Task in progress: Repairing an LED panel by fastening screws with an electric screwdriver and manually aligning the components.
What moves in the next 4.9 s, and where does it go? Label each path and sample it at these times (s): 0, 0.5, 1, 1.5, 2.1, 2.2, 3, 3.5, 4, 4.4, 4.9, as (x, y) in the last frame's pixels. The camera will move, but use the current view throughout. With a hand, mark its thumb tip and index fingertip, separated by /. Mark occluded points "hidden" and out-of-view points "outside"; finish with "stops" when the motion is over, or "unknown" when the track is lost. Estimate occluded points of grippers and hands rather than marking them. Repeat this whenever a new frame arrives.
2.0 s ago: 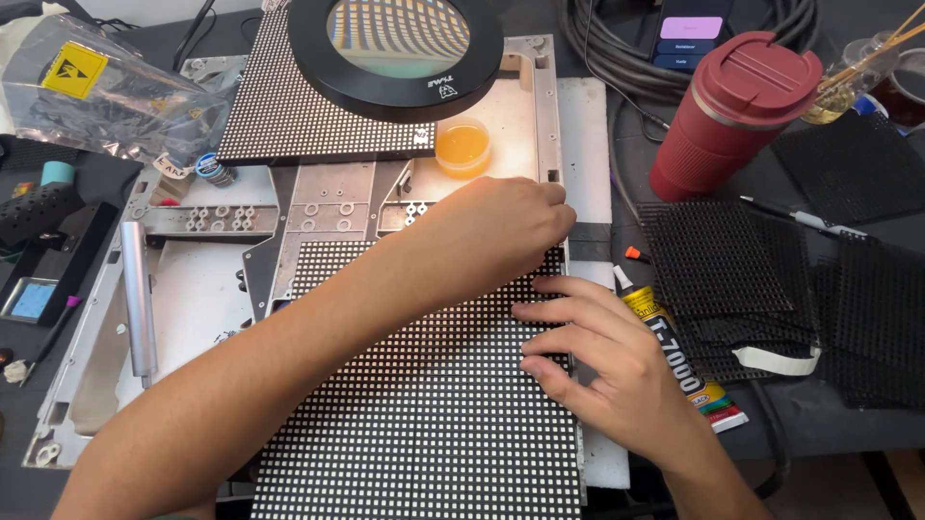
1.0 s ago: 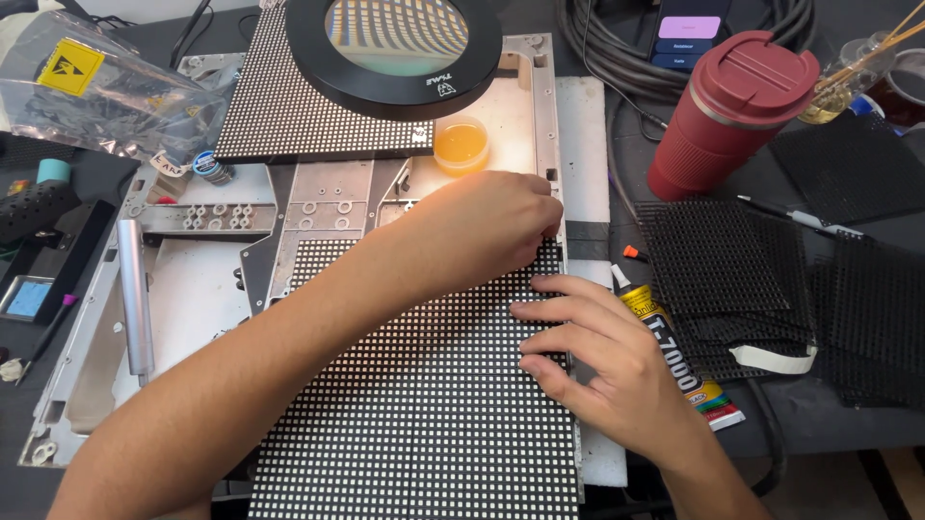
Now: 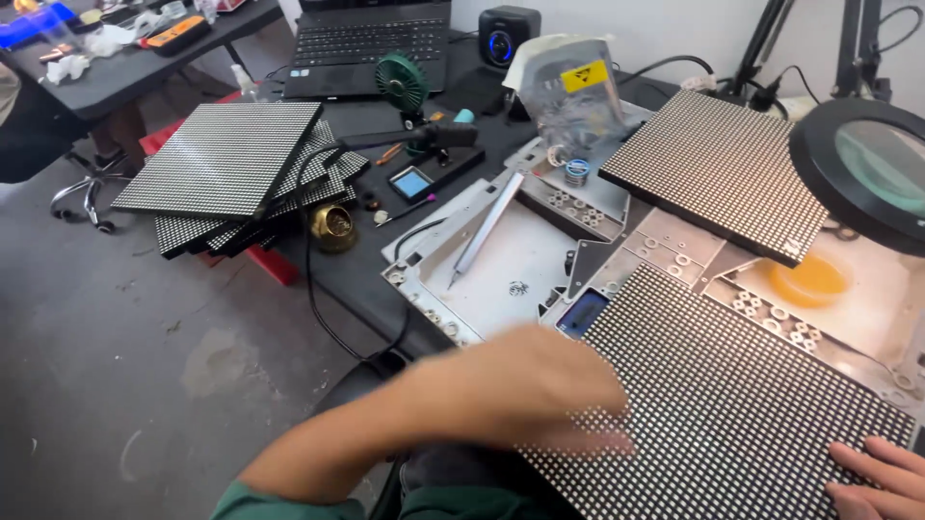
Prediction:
small black screwdriver with magenta cap: (417, 211) (417, 211) (445, 183) outside outside outside outside outside outside outside outside
left hand: (605, 422)/(608, 407) (405, 209)/(404, 207) (441, 195)/(441, 186) outside outside outside outside outside outside outside outside
right hand: (847, 488)/(835, 491) (852, 481)/(830, 478) (857, 495)/(830, 477) (888, 511)/(870, 507) (903, 512)/(894, 505) (905, 512)/(895, 506) stops

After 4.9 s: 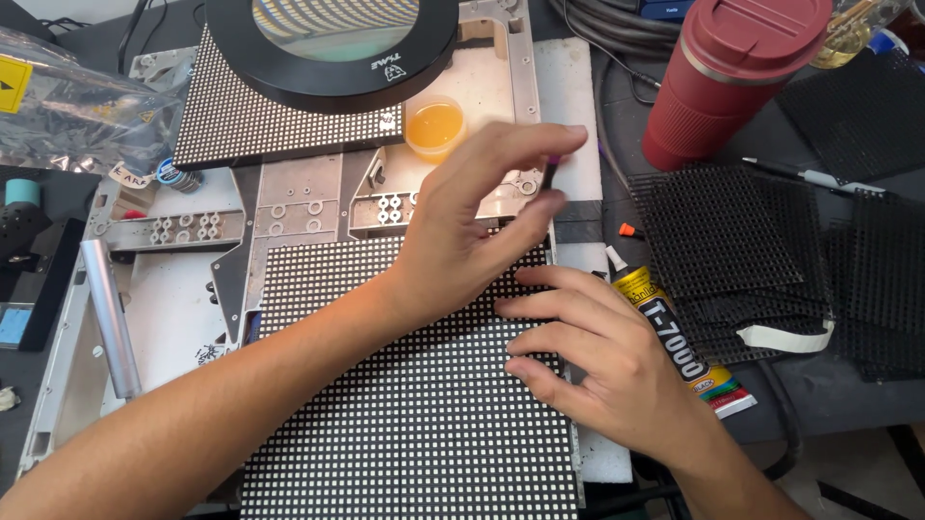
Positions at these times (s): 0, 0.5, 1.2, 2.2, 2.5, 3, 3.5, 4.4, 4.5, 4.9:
small black screwdriver with magenta cap: (546, 183) (549, 174) (545, 185) (550, 181) (552, 182) (547, 177) (473, 176) (490, 197) (489, 197) (484, 191)
left hand: (557, 194)/(575, 134) (544, 184)/(573, 133) (554, 192)/(572, 139) (557, 197)/(585, 134) (559, 202)/(588, 138) (548, 193)/(579, 122) (491, 193)/(477, 119) (497, 208)/(519, 162) (500, 201)/(518, 155) (498, 200)/(509, 140)

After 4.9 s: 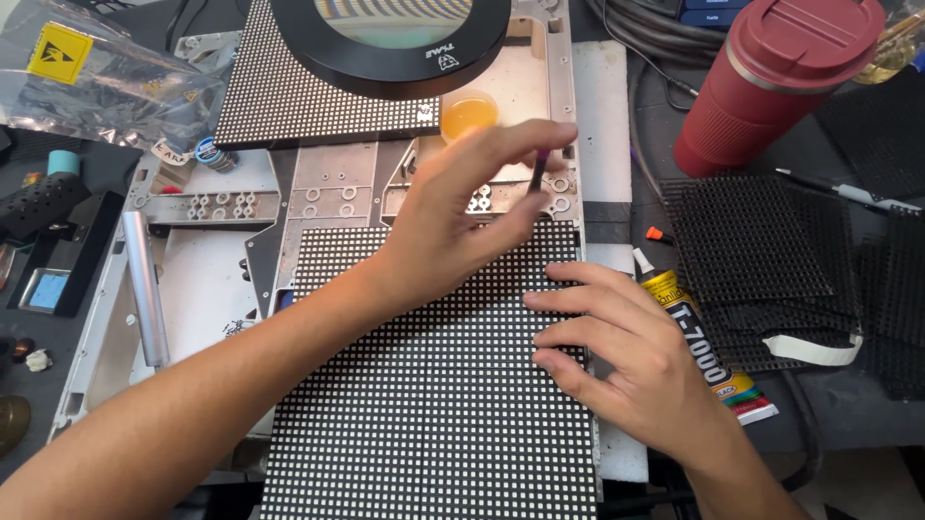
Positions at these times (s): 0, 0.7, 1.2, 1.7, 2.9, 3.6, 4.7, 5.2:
small black screwdriver with magenta cap: (535, 182) (531, 169) (539, 175) (527, 175) hidden (162, 333) (178, 345) (178, 345)
silver electric screwdriver: (146, 290) (146, 290) (146, 290) (146, 290) (146, 290) (146, 290) (133, 276) (141, 273)
left hand: (547, 192)/(565, 133) (534, 181)/(562, 128) (538, 193)/(571, 143) (541, 193)/(559, 132) (324, 226)/(276, 174) (178, 336)/(171, 310) (155, 296)/(119, 302) (174, 297)/(125, 290)
right hand: (540, 354)/(540, 345) (540, 354)/(539, 346) (537, 354)/(537, 346) (536, 355)/(536, 347) (530, 364)/(522, 358) (523, 342)/(518, 346) (528, 354)/(527, 351) (532, 347)/(534, 347)

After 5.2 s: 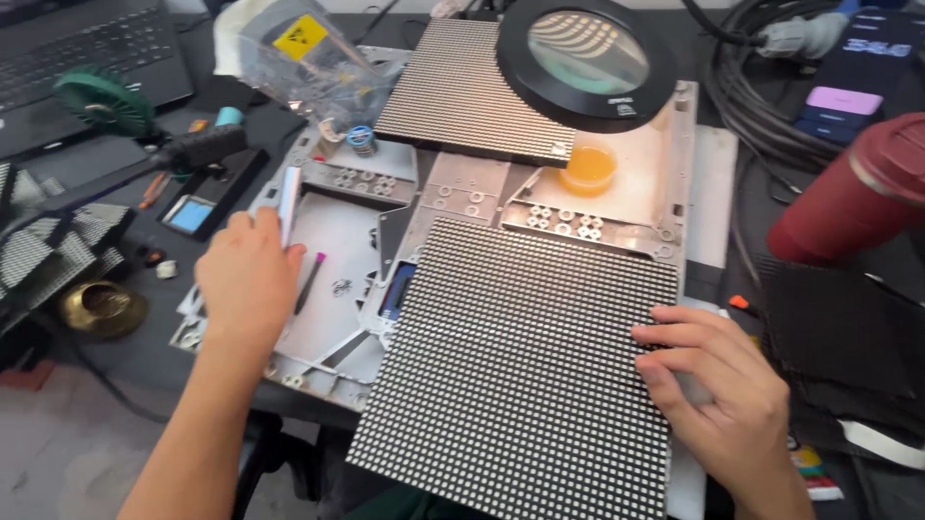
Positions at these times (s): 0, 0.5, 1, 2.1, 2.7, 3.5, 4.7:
silver electric screwdriver: (285, 224) (281, 220) (291, 218) (614, 157) (620, 167) (626, 177) (628, 191)
left hand: (301, 251)/(269, 234) (290, 238)/(265, 231) (306, 233)/(277, 233) (633, 186)/(626, 183) (634, 198)/(610, 204) (631, 222)/(602, 211) (633, 240)/(623, 210)

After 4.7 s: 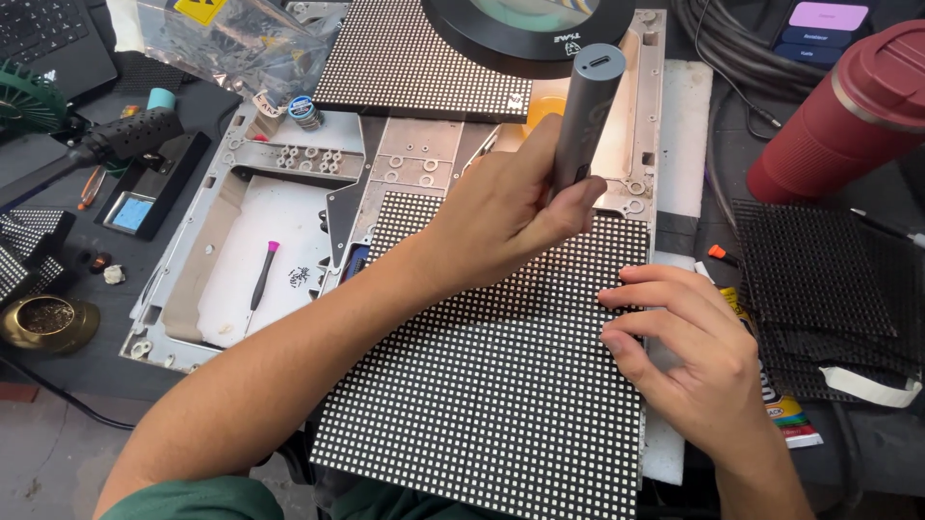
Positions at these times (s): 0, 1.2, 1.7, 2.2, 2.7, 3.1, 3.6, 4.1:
silver electric screwdriver: (577, 137) (224, 215) (226, 211) (225, 224) stops
left hand: (595, 194)/(585, 161) (249, 226)/(207, 180) (265, 222)/(215, 189) (283, 276)/(280, 276) (281, 275)/(266, 276) (257, 250)/(246, 251) (508, 284)/(506, 275) (543, 304)/(542, 307)

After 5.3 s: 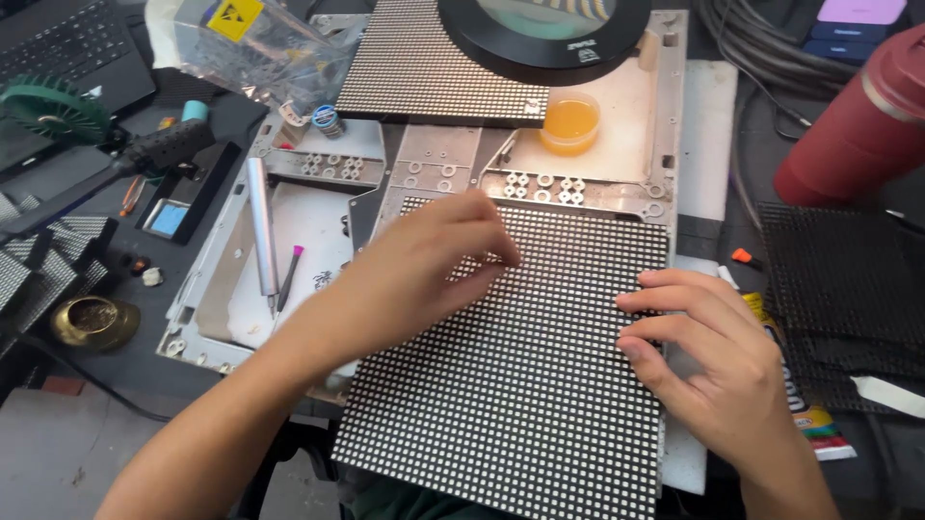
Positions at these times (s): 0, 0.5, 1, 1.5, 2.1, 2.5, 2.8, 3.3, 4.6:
left hand: (500, 273)/(509, 270) (296, 273)/(302, 278) (285, 274)/(299, 282) (286, 275)/(277, 268) (500, 272)/(523, 264) (620, 270)/(619, 268) (617, 253)/(640, 245) (619, 258)/(628, 258) (281, 224)/(285, 230)
right hand: (628, 340)/(626, 339) (619, 329)/(618, 336) (617, 322)/(621, 330) (617, 328)/(618, 333) (632, 341)/(632, 344) (651, 336)/(651, 335) (660, 323)/(659, 327) (662, 324)/(662, 328) (642, 315)/(641, 324)

